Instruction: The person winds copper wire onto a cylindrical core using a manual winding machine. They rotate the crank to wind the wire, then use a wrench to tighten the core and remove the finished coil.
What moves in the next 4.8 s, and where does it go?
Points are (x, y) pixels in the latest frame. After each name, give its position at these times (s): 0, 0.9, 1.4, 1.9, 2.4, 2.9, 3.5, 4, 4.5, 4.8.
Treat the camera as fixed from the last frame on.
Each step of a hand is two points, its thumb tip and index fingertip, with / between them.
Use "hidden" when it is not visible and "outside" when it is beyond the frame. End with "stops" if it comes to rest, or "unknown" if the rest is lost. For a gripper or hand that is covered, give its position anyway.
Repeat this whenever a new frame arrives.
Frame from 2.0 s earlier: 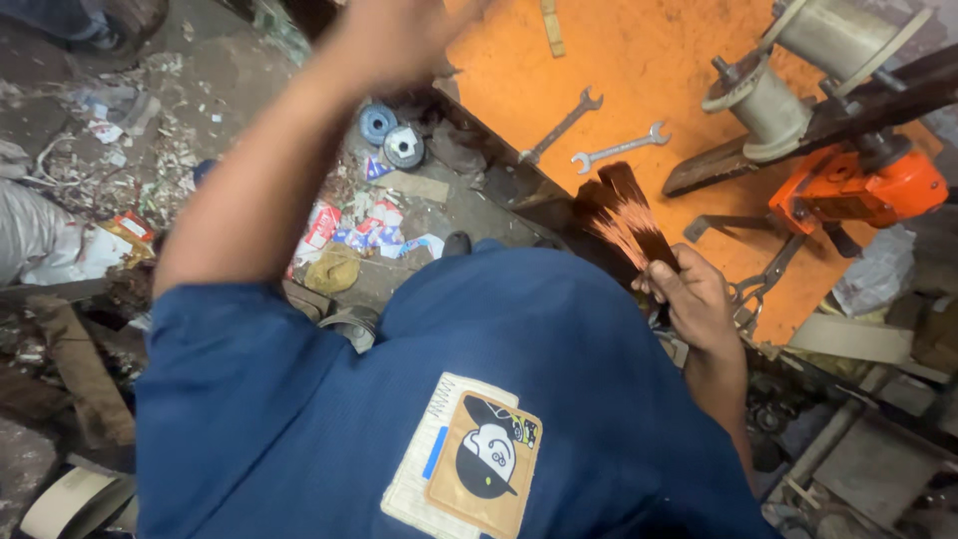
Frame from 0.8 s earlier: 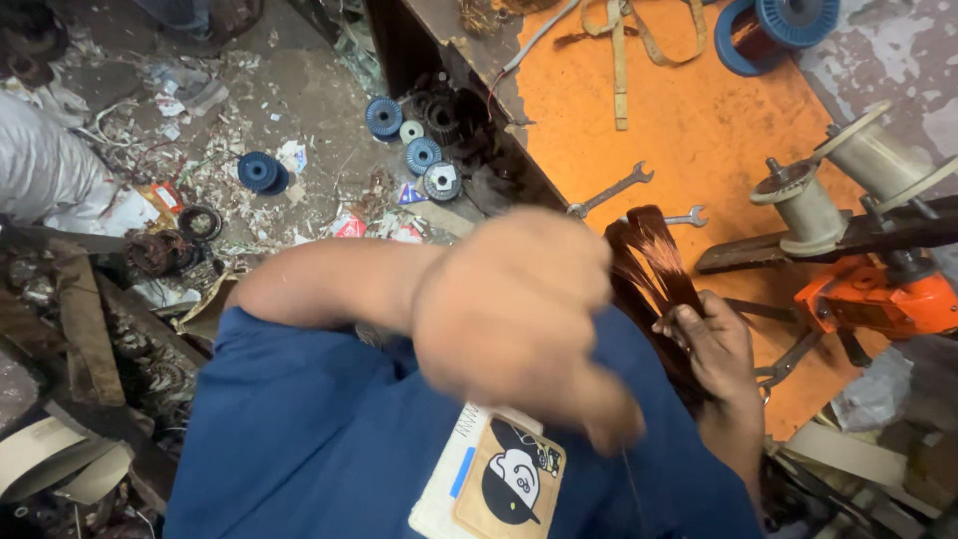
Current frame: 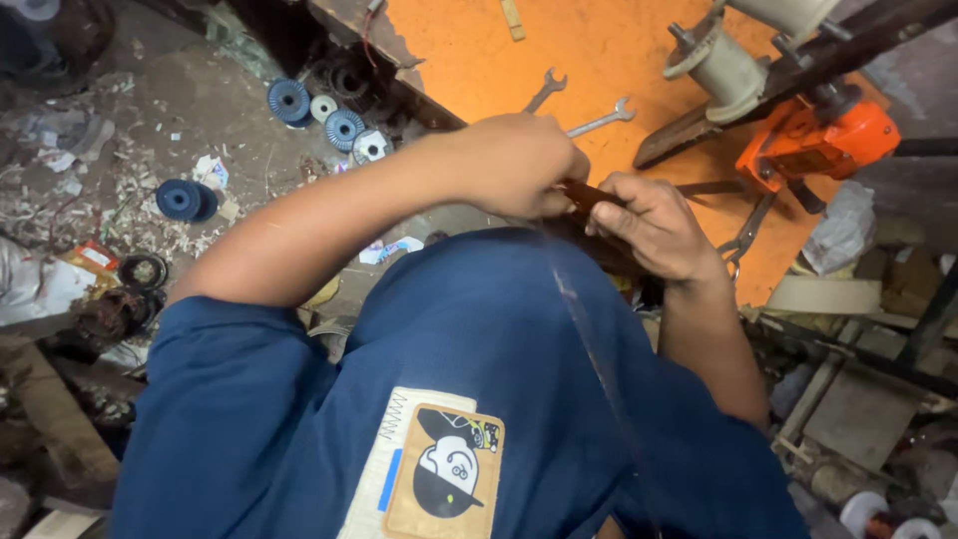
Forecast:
copper wire coil: (590, 213) (565, 124) (608, 138) (611, 158) (613, 164) (626, 142) (634, 153) (633, 194) (636, 161) (621, 172)
left hand: (565, 214)/(561, 191) (544, 125)/(520, 150) (605, 159)/(583, 57) (586, 135)/(571, 126) (597, 171)/(584, 154) (600, 118)/(587, 120) (613, 131)/(603, 135) (619, 156)/(611, 155) (608, 119)/(599, 126) (610, 125)/(601, 126)
right hand: (602, 208)/(599, 221) (768, 538)/(731, 513) (597, 164)/(584, 171) (581, 166)/(574, 167) (613, 139)/(619, 123) (707, 130)/(715, 121) (631, 184)/(644, 174) (610, 142)/(608, 123) (592, 178)/(605, 169) (611, 187)/(623, 176)

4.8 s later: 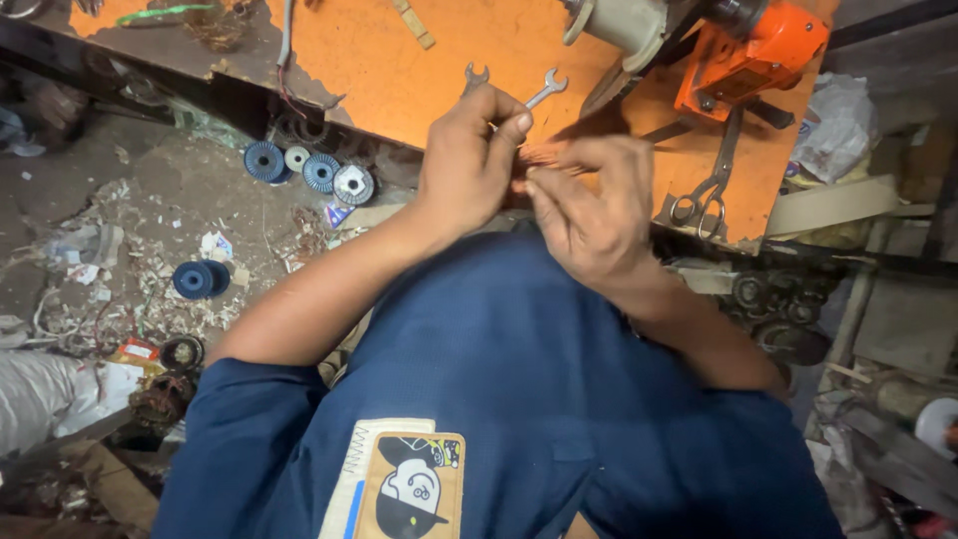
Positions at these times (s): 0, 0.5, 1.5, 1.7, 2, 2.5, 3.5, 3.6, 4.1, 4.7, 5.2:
copper wire coil: (542, 162) (551, 190) (538, 118) (549, 134) (528, 135) (561, 158) (553, 133) (557, 133) (548, 129) (505, 126) (465, 84)
left hand: (522, 117)/(515, 120) (533, 144)/(526, 140) (480, 87)/(480, 90) (495, 96)/(494, 100) (469, 88)/(471, 88) (510, 116)/(512, 119) (530, 146)/(526, 151) (531, 147)/(528, 153) (530, 147)/(528, 147) (535, 132)/(550, 144) (503, 133)/(513, 135)
right hand: (532, 180)/(538, 168) (554, 130)/(559, 129) (653, 466)/(666, 475) (676, 454)/(706, 465) (616, 445)/(651, 445) (618, 362)/(629, 346) (542, 168)/(550, 162) (537, 168)/(548, 163) (539, 162)/(546, 157) (544, 145)/(561, 151) (567, 161)/(579, 160)

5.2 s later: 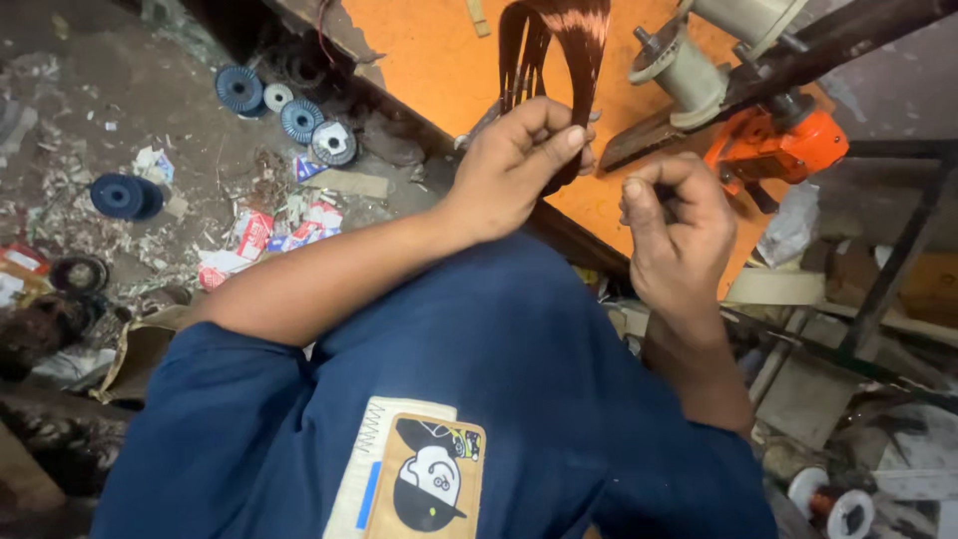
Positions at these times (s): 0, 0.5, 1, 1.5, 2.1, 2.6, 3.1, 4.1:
copper wire coil: (554, 78) (582, 88) (585, 101) (588, 102) (575, 189) (558, 127) (557, 94) (547, 149)
left hand: (576, 138)/(579, 143) (596, 176)/(590, 169) (601, 189)/(590, 178) (598, 183)/(597, 172) (577, 172)/(611, 123) (576, 267)/(550, 230) (581, 316)/(557, 286) (575, 306)/(554, 272)
right hand: (631, 184)/(640, 186) (617, 189)/(641, 185) (619, 196)/(631, 197) (612, 177)/(632, 177) (608, 175)/(620, 172) (596, 142)/(603, 123) (603, 133)/(606, 130) (602, 133)/(603, 127)

